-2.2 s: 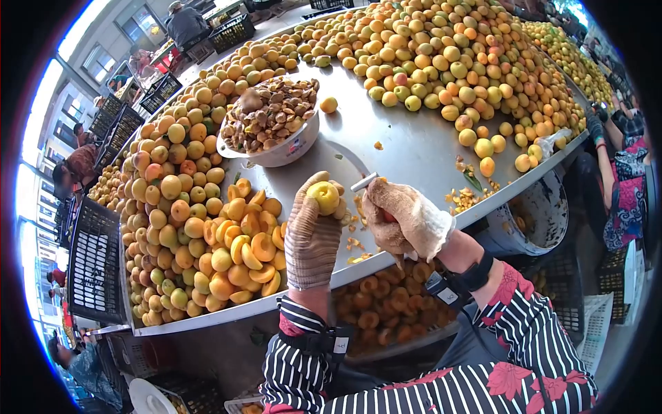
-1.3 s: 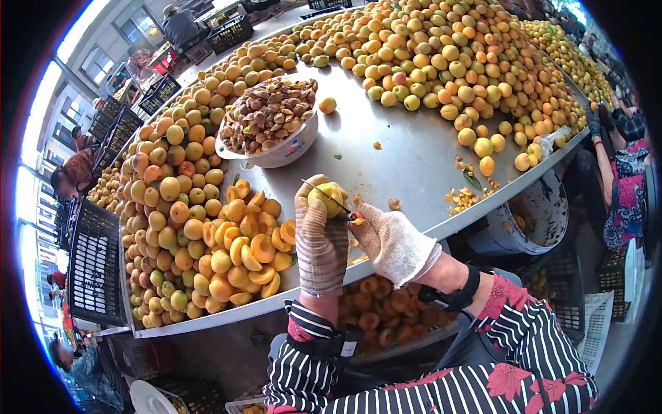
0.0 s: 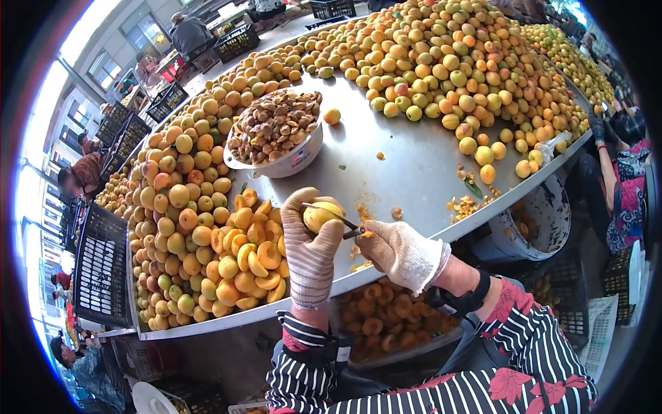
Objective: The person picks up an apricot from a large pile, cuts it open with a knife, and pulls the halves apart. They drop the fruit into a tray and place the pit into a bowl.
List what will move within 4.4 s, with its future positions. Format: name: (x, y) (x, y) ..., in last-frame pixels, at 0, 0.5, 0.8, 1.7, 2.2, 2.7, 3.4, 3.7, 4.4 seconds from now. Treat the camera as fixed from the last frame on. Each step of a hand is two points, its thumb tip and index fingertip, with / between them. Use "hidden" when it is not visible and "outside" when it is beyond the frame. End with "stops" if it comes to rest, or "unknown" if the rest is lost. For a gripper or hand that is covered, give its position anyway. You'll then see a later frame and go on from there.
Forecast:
red-handled curved knife: (356, 230) (357, 233) (356, 232) (374, 212) (356, 233) (356, 238) (394, 186) (392, 187) (367, 206)
yellow apricot: (323, 216) (332, 222) (334, 218) (351, 196) (330, 216) (333, 221) (342, 213) (382, 225) hidden
left hand: (343, 220)/(312, 188) (345, 220)/(315, 185) (313, 223)/(332, 185) (318, 200)/(322, 189) (321, 217)/(314, 179) (316, 218)/(320, 186) (358, 221)/(339, 194) (388, 227)/(379, 195) (354, 208)/(377, 202)
right hand: (359, 247)/(354, 241) (361, 249)/(355, 244) (360, 242)/(354, 226) (373, 228)/(364, 225) (361, 247)/(363, 241) (362, 248)/(365, 242) (384, 207)/(381, 212) (384, 200)/(384, 205) (367, 212)/(378, 213)

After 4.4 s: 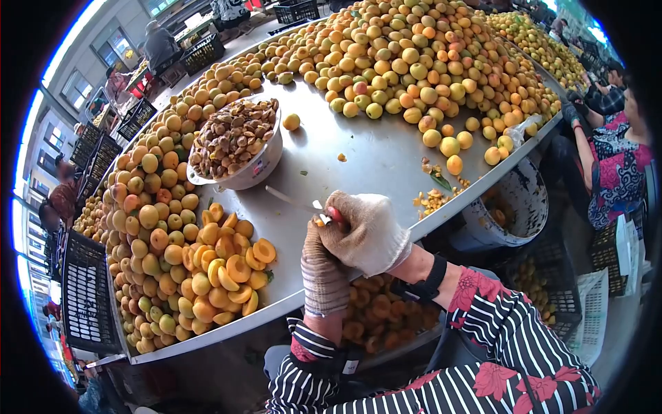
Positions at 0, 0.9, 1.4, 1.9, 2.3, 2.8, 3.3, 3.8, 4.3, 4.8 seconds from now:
red-handled curved knife: (322, 212) (288, 231) (298, 215) (309, 207) (320, 186) (309, 215) (311, 231) (372, 157) (366, 172) (373, 163)
yellow apricot: hidden (250, 245) (282, 246) (297, 250) (289, 241) (303, 248) (310, 258) (309, 244) stops
apricot half: hidden (286, 255) (297, 258) (309, 261) (305, 264) (299, 268) stops
left hand: (310, 215)/(334, 206) (255, 241)/(247, 220) (299, 249)/(282, 229) (293, 247)/(293, 220) (284, 238)/(293, 227) (298, 239)/(299, 219) (291, 229)/(317, 221) (292, 230)/(308, 226) (310, 234)/(319, 218) (309, 235)/(318, 222)
right hand: (323, 218)/(334, 218) (287, 241)/(287, 238) (291, 234)/(292, 237) (298, 225)/(294, 233) (307, 212)/(308, 213) (300, 237)/(301, 228) (309, 243)/(303, 222) (355, 162)/(342, 181) (333, 191)/(332, 187) (349, 170)/(343, 181)

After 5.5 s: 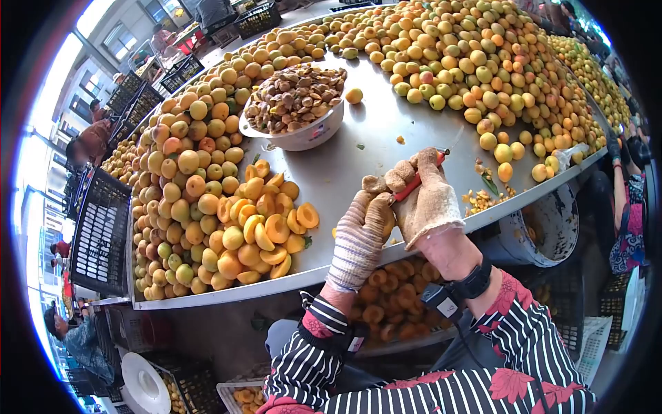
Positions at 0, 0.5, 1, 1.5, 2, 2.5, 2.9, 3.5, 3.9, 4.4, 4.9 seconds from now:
red-handled curved knife: (440, 156) (443, 148) (453, 143) (450, 144) (439, 146) (432, 150) (430, 149) (446, 145) (472, 134) (491, 140) (505, 143)
yellow apricot: (357, 205) (346, 200) (354, 211) (341, 228) (329, 244) (318, 259) stops
apricot half: (359, 235) (359, 235) (359, 235) (359, 235) (356, 228) (353, 223) (351, 219) hidden hidden hidden hidden
left hand: (382, 196)/(389, 194) (360, 187)/(362, 183) (360, 186)/(364, 189) (353, 201)/(350, 194) (375, 231)/(376, 222) (327, 215)/(327, 210) (348, 205)/(350, 201) (342, 235)/(334, 231) (340, 214)/(338, 205) (369, 218)/(367, 214) (405, 196)/(411, 192)
right hand: (428, 147)/(418, 160) (434, 140)/(421, 156) (439, 141)/(426, 154) (434, 145)/(426, 158) (422, 147)/(415, 161) (415, 151)/(407, 166) (414, 151)/(406, 167) (430, 145)/(424, 160) (458, 134)/(449, 142) (477, 139)/(464, 146) (493, 140)/(481, 150)

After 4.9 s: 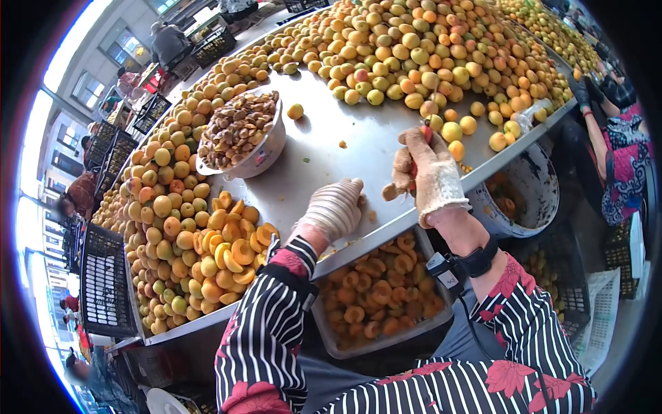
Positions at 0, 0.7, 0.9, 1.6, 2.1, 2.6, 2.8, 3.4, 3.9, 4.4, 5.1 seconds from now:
red-handled curved knife: (427, 125) (442, 119) (437, 118) (390, 135) (322, 195) (336, 221) (375, 209) (328, 79) (372, 183) (415, 206) (485, 341)
left hand: (349, 200)/(354, 194) (388, 205)/(400, 202) (394, 211)/(403, 211) (235, 100)/(231, 85) (176, 267)/(170, 256) (197, 373)/(195, 367) (201, 375)/(198, 367) (190, 171)/(200, 173) (176, 200)/(170, 192) (217, 391)/(213, 385) outside
right hand: (410, 127)/(403, 140) (427, 119)/(419, 132) (421, 117)/(414, 131) (373, 148)/(376, 149) (342, 207)/(343, 195) (324, 243)/(333, 234) (347, 238)/(352, 232) (319, 100)/(322, 103) (368, 194)/(368, 185) (410, 219)/(419, 219) (461, 351)/(479, 346)

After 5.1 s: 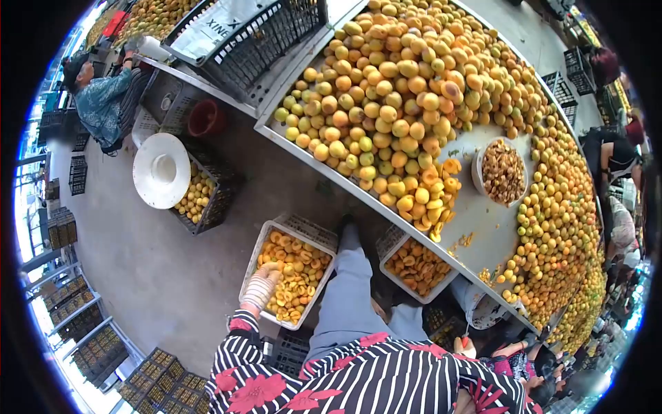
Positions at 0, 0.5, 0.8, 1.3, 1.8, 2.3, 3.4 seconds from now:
red-handled curved knife: (465, 338) (452, 250) (452, 248) (450, 252) (449, 249) (444, 250) (528, 195)
left hand: (273, 276)/(273, 270) (321, 172)/(298, 164) (320, 174)/(299, 151) (318, 180)/(297, 153) (318, 179)/(297, 151) (320, 178)/(299, 150) (475, 170)/(474, 152)
right hand: (460, 335)/(461, 338) (447, 244)/(439, 249) (444, 241)/(442, 246) (439, 247)/(441, 249) (441, 244)/(443, 247) (436, 245)/(441, 250) (523, 188)/(521, 191)

